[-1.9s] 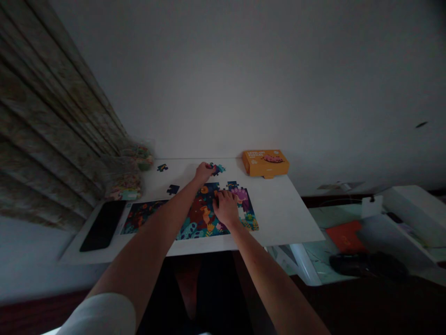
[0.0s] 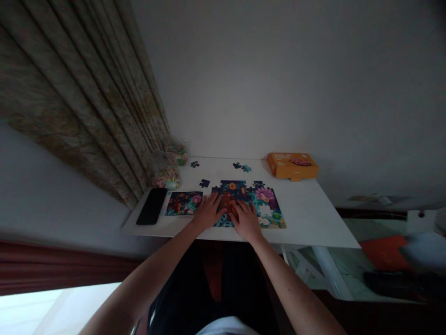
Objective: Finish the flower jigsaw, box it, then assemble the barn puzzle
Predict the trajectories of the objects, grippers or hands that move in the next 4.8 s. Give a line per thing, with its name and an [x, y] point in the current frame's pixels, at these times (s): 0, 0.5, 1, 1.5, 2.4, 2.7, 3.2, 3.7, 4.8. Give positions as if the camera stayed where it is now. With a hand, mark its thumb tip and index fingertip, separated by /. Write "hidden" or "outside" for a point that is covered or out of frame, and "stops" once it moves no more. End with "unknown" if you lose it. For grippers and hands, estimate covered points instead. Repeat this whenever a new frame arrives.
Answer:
navy corner puzzle piece: [205, 183] [205, 183] [204, 182] [219, 175] [218, 184] [217, 184] [217, 184] hidden hidden
left hand: [224, 209]/[222, 197] [223, 211]/[222, 201] [222, 211]/[222, 198] [224, 211]/[222, 199] [223, 210]/[222, 199] [223, 210]/[222, 199] [226, 203]/[223, 190] [227, 192]/[222, 183] [237, 170]/[236, 161]
right hand: [231, 213]/[231, 205] [211, 189]/[212, 185] [202, 188]/[205, 180] [218, 179]/[216, 172] [217, 184]/[217, 181] [227, 182]/[227, 178] [265, 194]/[264, 191] [263, 195]/[263, 190] [281, 188]/[273, 188]

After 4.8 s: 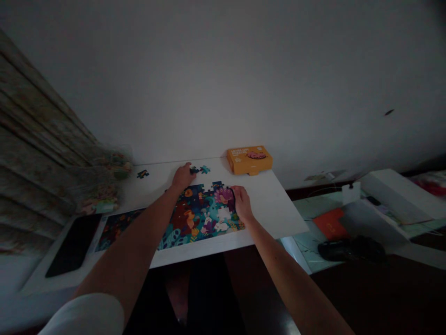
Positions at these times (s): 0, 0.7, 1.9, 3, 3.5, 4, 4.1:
dark corner puzzle piece: [193, 170] [227, 195] [228, 180] stops
left hand: [194, 174]/[192, 165] [222, 202]/[224, 192] [214, 213]/[213, 200] [214, 205]/[212, 196] [209, 173]/[201, 163] [206, 174]/[205, 164] [205, 175]/[204, 164]
right hand: [237, 188]/[231, 189] [225, 196]/[229, 202] [224, 182]/[224, 179] [221, 197]/[223, 189] stops

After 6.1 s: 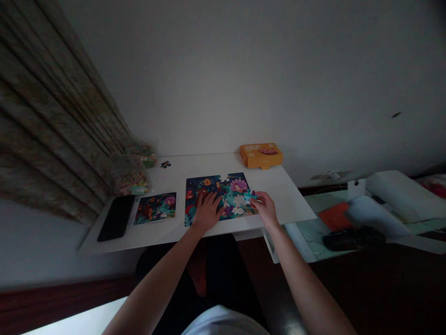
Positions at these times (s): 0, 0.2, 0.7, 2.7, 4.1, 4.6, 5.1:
dark patterned edge puzzle piece: [166, 165] [166, 165] [166, 165] hidden [241, 187] [226, 174] [225, 177]
left hand: [222, 207]/[224, 198] [224, 208]/[227, 201] [229, 212]/[231, 204] unknown
right hand: [249, 197]/[254, 195] [248, 199]/[252, 193] [241, 198]/[242, 198] [235, 208]/[234, 202] [241, 188]/[243, 188] [225, 174]/[224, 173] [225, 176]/[223, 173]

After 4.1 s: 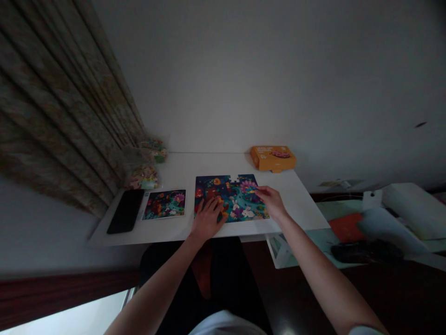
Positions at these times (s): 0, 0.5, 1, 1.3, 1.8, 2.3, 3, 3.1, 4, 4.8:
flower jigsaw puzzle: [229, 198] [229, 198] [229, 198] [229, 198] [229, 198] [229, 198] [229, 198] [230, 199] [271, 199] [272, 195]
dark patterned edge puzzle piece: [253, 189] [236, 174] [235, 177] hidden hidden hidden hidden hidden hidden hidden
left hand: [225, 216]/[227, 205] [225, 215]/[227, 205] [225, 214]/[225, 205] [225, 214]/[225, 205] [225, 214]/[225, 205] [225, 214]/[225, 206] [217, 211]/[216, 202] [217, 213]/[216, 202] [246, 225]/[249, 213] [209, 218]/[211, 209]
right hand: [254, 191]/[255, 190] [236, 174]/[234, 173] [236, 177]/[233, 174] [228, 186]/[232, 179] [229, 183]/[232, 178] [227, 185]/[231, 180] [225, 190]/[231, 182] [227, 195]/[233, 185] [278, 202]/[280, 192] [289, 196]/[299, 193]

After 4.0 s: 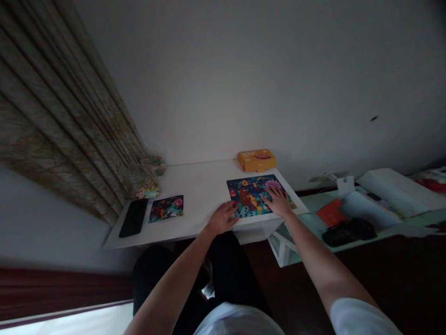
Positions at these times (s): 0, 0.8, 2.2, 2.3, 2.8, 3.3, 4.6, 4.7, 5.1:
flower jigsaw puzzle: [256, 195] [260, 192] [224, 199] [220, 200] [217, 203] [219, 206] [218, 209] stops
left hand: [236, 218]/[238, 208] [204, 216]/[206, 209] [206, 213]/[204, 205] [205, 211]/[202, 203] [208, 189]/[202, 184] [207, 184]/[203, 187] [214, 187]/[213, 185] [213, 184]/[211, 184] [213, 180]/[213, 185]
right hand: [263, 196]/[265, 188] [273, 190]/[282, 187] [230, 203]/[241, 195] [227, 203]/[237, 196] [223, 186]/[228, 179] [220, 182]/[227, 183] [215, 186]/[217, 184] [214, 182]/[217, 183] [213, 179]/[218, 184]

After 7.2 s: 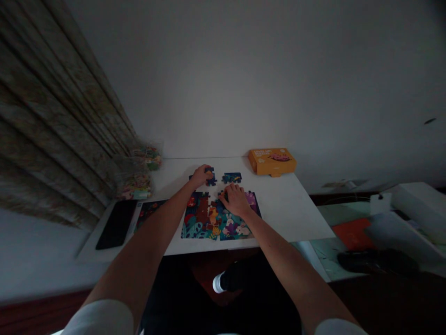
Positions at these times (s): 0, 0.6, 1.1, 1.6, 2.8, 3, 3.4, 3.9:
flower jigsaw puzzle: [220, 216] [221, 218] [222, 219] [223, 208] [224, 204] [224, 204] [224, 208] [225, 210]
right hand: [220, 195]/[226, 193] [215, 194]/[225, 191] [217, 184]/[227, 192] [220, 169]/[228, 180] [232, 193]/[242, 186] [232, 192]/[243, 187] [232, 190]/[242, 187] [231, 195]/[238, 193]

